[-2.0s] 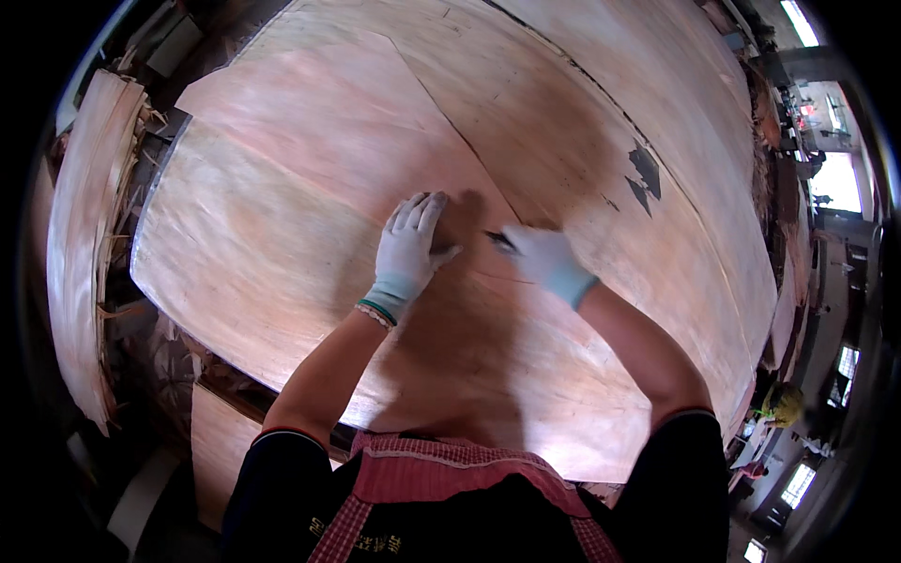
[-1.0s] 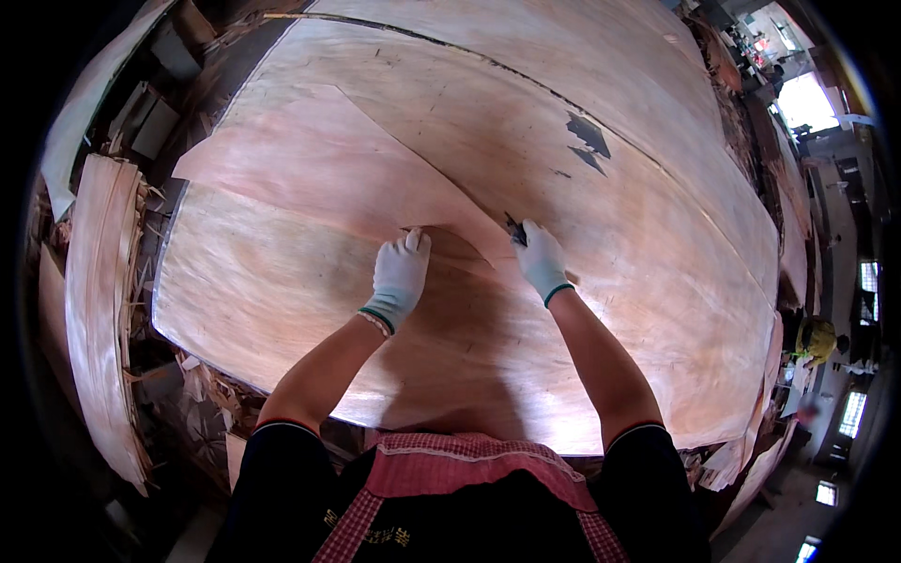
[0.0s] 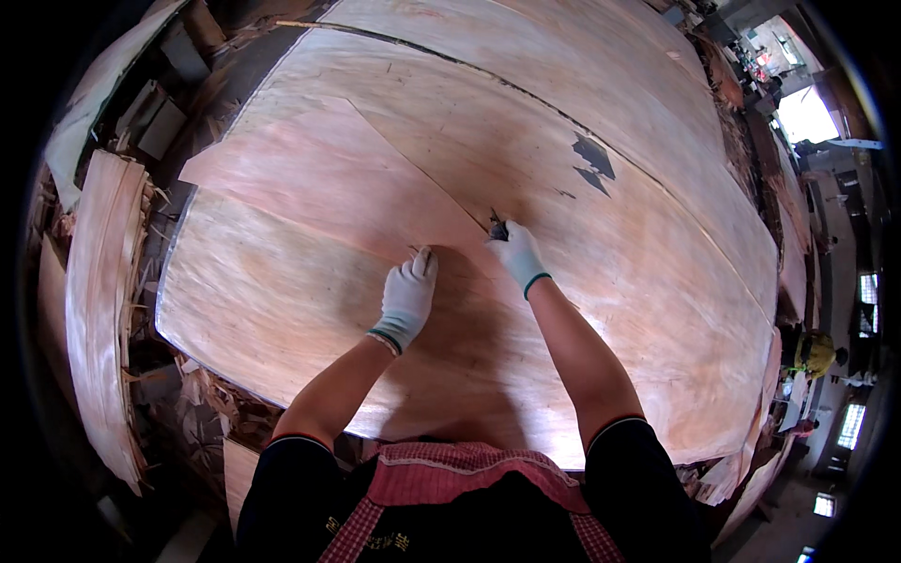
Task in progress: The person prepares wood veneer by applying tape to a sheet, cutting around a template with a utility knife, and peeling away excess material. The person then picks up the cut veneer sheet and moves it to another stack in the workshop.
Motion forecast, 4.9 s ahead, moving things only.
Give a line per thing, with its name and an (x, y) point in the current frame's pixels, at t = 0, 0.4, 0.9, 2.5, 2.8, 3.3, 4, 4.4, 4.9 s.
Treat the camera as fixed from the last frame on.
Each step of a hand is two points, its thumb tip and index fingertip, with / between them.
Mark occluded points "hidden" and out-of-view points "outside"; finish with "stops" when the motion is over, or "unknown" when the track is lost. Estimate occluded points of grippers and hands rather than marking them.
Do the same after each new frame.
black utility knife: (498, 227) (484, 229) (611, 145) (789, 363) (767, 342) (801, 299) (632, 411) (450, 373) (454, 299)
pink veneer piece: (345, 183) (343, 191) (459, 136) (427, 149) stops
white tape strip: hidden hidden hidden (824, 287) (797, 314) (822, 291) (621, 422) (424, 345) (414, 262)
left hand: (420, 277)/(427, 254) (419, 277)/(426, 258) (393, 206)/(398, 175) (838, 241)/(830, 250) (850, 267)/(840, 265) (833, 274)/(825, 268) (609, 427)/(613, 418) (411, 323)/(404, 324) (408, 233)/(403, 231)
right hand: (484, 240)/(495, 235) (480, 240)/(492, 231) (597, 151)/(604, 150) (796, 343)/(799, 339) (767, 337)/(765, 326) (797, 300)/(805, 285) (620, 419)/(633, 374) (441, 376)/(442, 374) (441, 294)/(445, 292)

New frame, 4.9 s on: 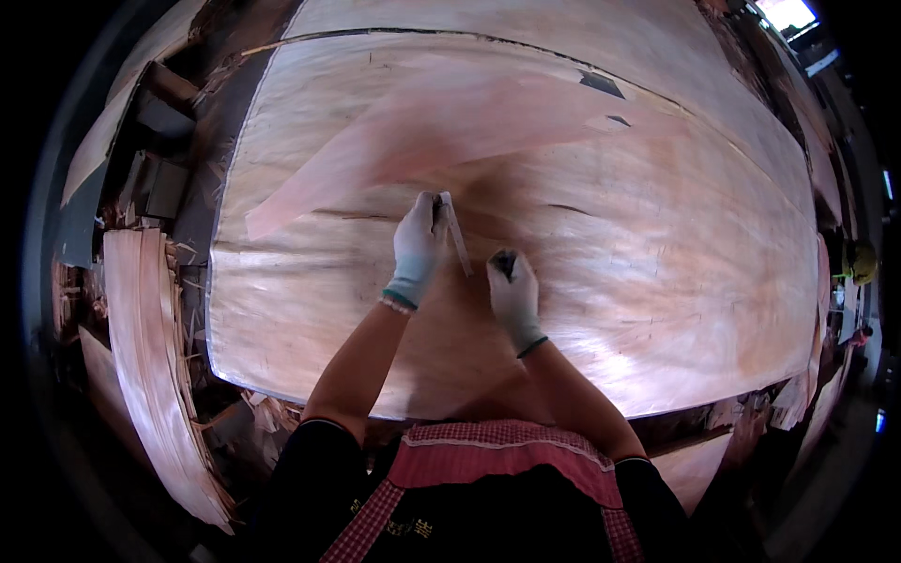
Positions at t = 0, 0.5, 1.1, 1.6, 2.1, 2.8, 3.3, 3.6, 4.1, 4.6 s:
black utility knife: (505, 263) (497, 270) (467, 290) (482, 266) (535, 238) (581, 319) (552, 170) (582, 131) (733, 447) (757, 490)
pink veneer piece: (436, 124) (436, 124) (436, 124) (436, 124) (436, 124) (447, 109) (456, 106) (505, 125) (774, 373) (780, 460)
white tape strip: (456, 235) (440, 244) (432, 260) (460, 244) (520, 232) (530, 244) (530, 244) (530, 244) (530, 244) hidden
left hand: (443, 207)/(437, 207) (412, 221)/(417, 219) (422, 251)/(427, 250) (448, 205)/(440, 198) (463, 233)/(462, 205) (457, 156)/(461, 143) (463, 156)/(465, 149) (462, 167)/(468, 142) (728, 377)/(744, 371) (791, 421)/(796, 422)
right hand: (491, 261)/(495, 258) (488, 265)/(485, 264) (449, 297)/(451, 288) (469, 260)/(471, 267) (525, 241)/(528, 246) (580, 291)/(577, 285) (562, 132)/(557, 138) (572, 114)/(575, 116) (763, 441)/(760, 440) (767, 490)/(764, 492)

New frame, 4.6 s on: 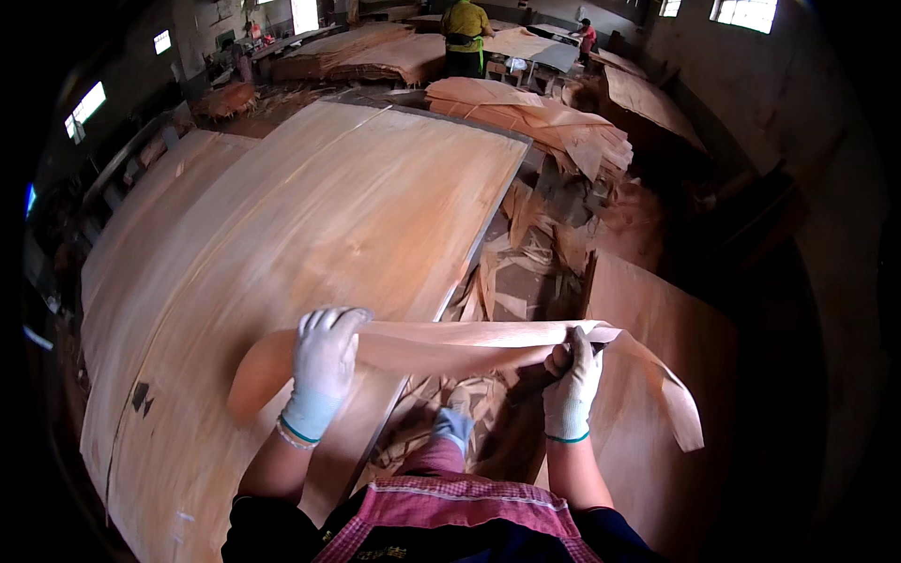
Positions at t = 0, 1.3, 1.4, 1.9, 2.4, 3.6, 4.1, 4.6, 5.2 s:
black utility knife: (558, 363) (503, 73) (510, 81) (502, 104) (460, 117) (405, 112) (387, 113) (413, 116) (412, 124)
pink veneer piece: (458, 345) (476, 73) (470, 72) (433, 118) (431, 139) (388, 140) (384, 146) stops
left hand: (350, 336)/(363, 316) (442, 78)/(440, 70) (453, 89)/(451, 80) (422, 150)/(415, 148) (436, 154)/(422, 149) (398, 129)/(394, 130) (396, 123)/(386, 123) (402, 121)/(391, 118) (403, 118)/(391, 116)
right hand: (577, 329)/(581, 337) (496, 61)/(498, 66) (501, 65)/(505, 69) (487, 105)/(489, 110) (464, 119)/(463, 122) (411, 113)/(409, 114) (388, 113)/(386, 116) (412, 113)/(408, 115) (409, 120)/(406, 122)

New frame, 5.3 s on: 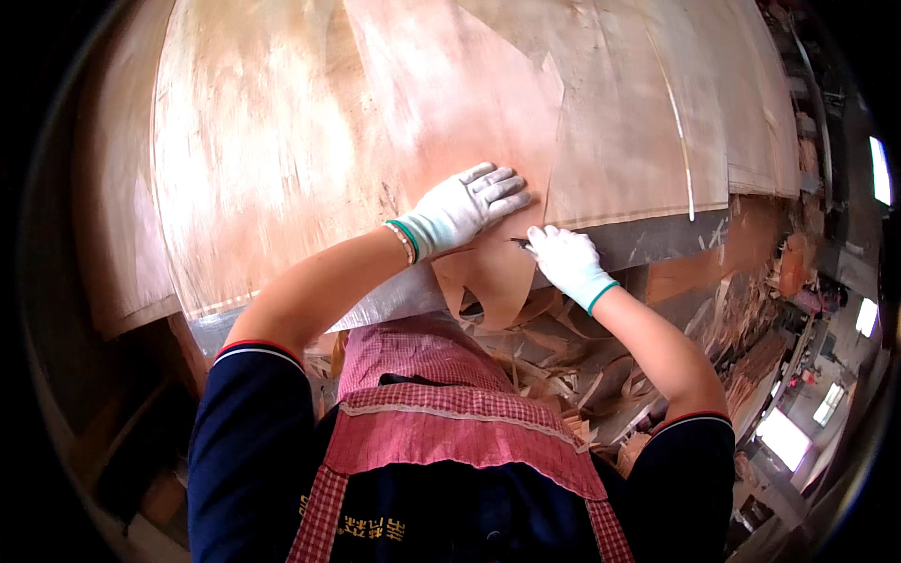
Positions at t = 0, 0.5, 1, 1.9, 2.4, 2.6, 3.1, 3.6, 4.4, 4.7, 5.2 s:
black utility knife: (524, 243) (624, 282) (540, 227) (425, 197) (550, 127) outside (541, 138) (601, 148) hidden (777, 298) (671, 339)
curved veneer offcut strip: hidden hidden hidden hidden hidden hidden hidden hidden outside (668, 167) (618, 351)
left hand: (498, 215)/(530, 193) (518, 229)/(545, 211) (492, 134)/(509, 107) (423, 2)/outside (417, 15)/outside (421, 13)/outside (416, 18)/outside (431, 24)/(436, 11) (443, 41)/(438, 37) (427, 248)/(419, 211) (541, 324)/(539, 309)
right hand: (532, 248)/(539, 237) (616, 273)/(625, 276) (540, 236)/(530, 241) (421, 214)/(436, 205) (543, 134)/(554, 126) (446, 3)/(455, 6) (534, 151)/(553, 150) (575, 146)/(602, 139) outside (758, 315)/(742, 293) (649, 393)/(658, 389)

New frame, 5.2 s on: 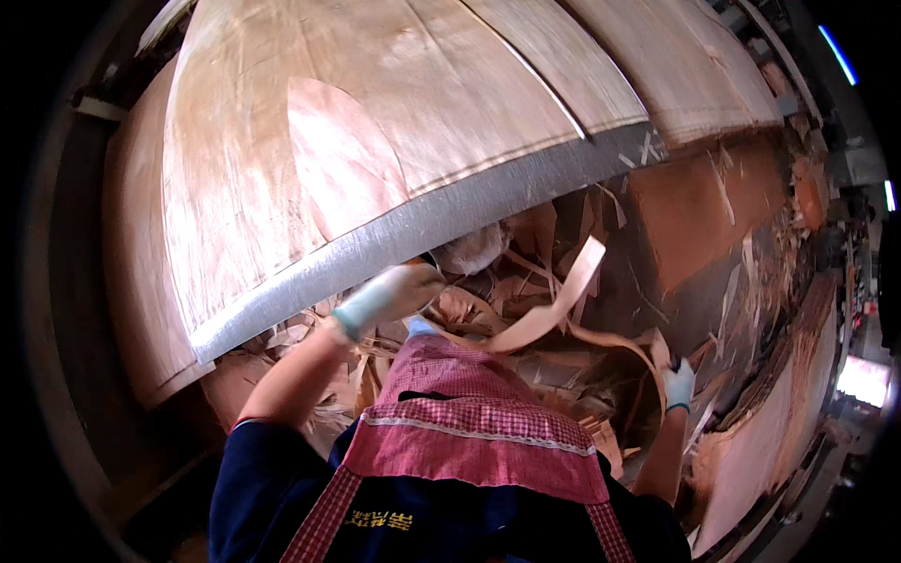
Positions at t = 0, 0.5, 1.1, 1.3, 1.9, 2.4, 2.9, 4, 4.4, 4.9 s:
black utility knife: (579, 251) (563, 324) (546, 309) (562, 323) (565, 341) (562, 327) (569, 272) (336, 280) (628, 98) (404, 95)
long white tape strip: hidden hidden (488, 288) (474, 296) (546, 336) (534, 316) (478, 282) (235, 368) (422, 109) (488, 46)
curved veneer offcut strip: (563, 310) (567, 253) hidden hidden hidden hidden hidden hidden hidden hidden
left hand: (436, 290)/(439, 280) (478, 270)/(468, 263) (523, 322)/(527, 314) (542, 343)/(549, 345) (556, 351)/(554, 343) (539, 335)/(540, 312) (398, 291)/(399, 292) (313, 295)/(311, 293) (316, 122)/(309, 119) (367, 100)/(358, 99)
right hand: (665, 368)/(676, 360) (556, 322)/(552, 320) (540, 315)/(539, 304) (553, 336)/(556, 328) (565, 351)/(569, 333) (551, 329)/(556, 315) (554, 270)/(562, 268) (332, 296)/(322, 281) (609, 104)/(602, 99) (399, 100)/(403, 100)

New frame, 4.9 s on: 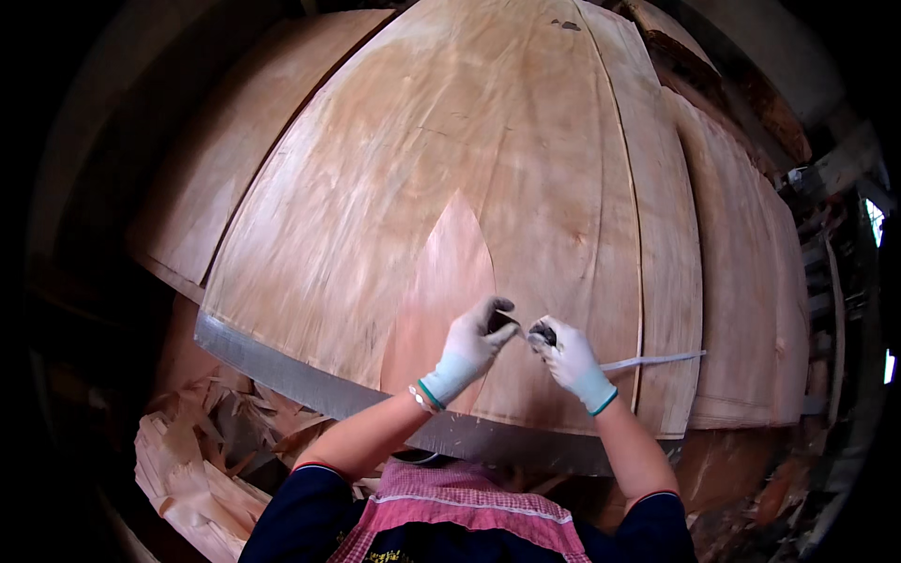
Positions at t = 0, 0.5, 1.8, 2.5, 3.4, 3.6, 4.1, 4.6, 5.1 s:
black utility knife: (542, 334) (478, 187) (523, 398) (509, 341) (455, 332) (499, 378) outside (397, 546) (301, 501)
long white tape strip: (633, 362) (626, 299) (515, 404) (593, 343) (439, 321) (468, 400) (495, 541) (375, 532) (279, 505)
left hand: (514, 319)/(508, 306) (460, 210)/(456, 179) (427, 388)/(420, 357) (501, 371)/(494, 334) (436, 311)/(430, 278) (396, 290)/(395, 265) (217, 311)/(209, 303) (231, 301)/(219, 288) (225, 297)/(222, 285)
right hand: (536, 336)/(538, 335) (464, 192)/(480, 195) (512, 407)/(515, 405) (508, 339)/(516, 337) (444, 337)/(448, 342) (488, 368)/(493, 368) outside (331, 497)/(325, 493) (284, 507)/(297, 504)

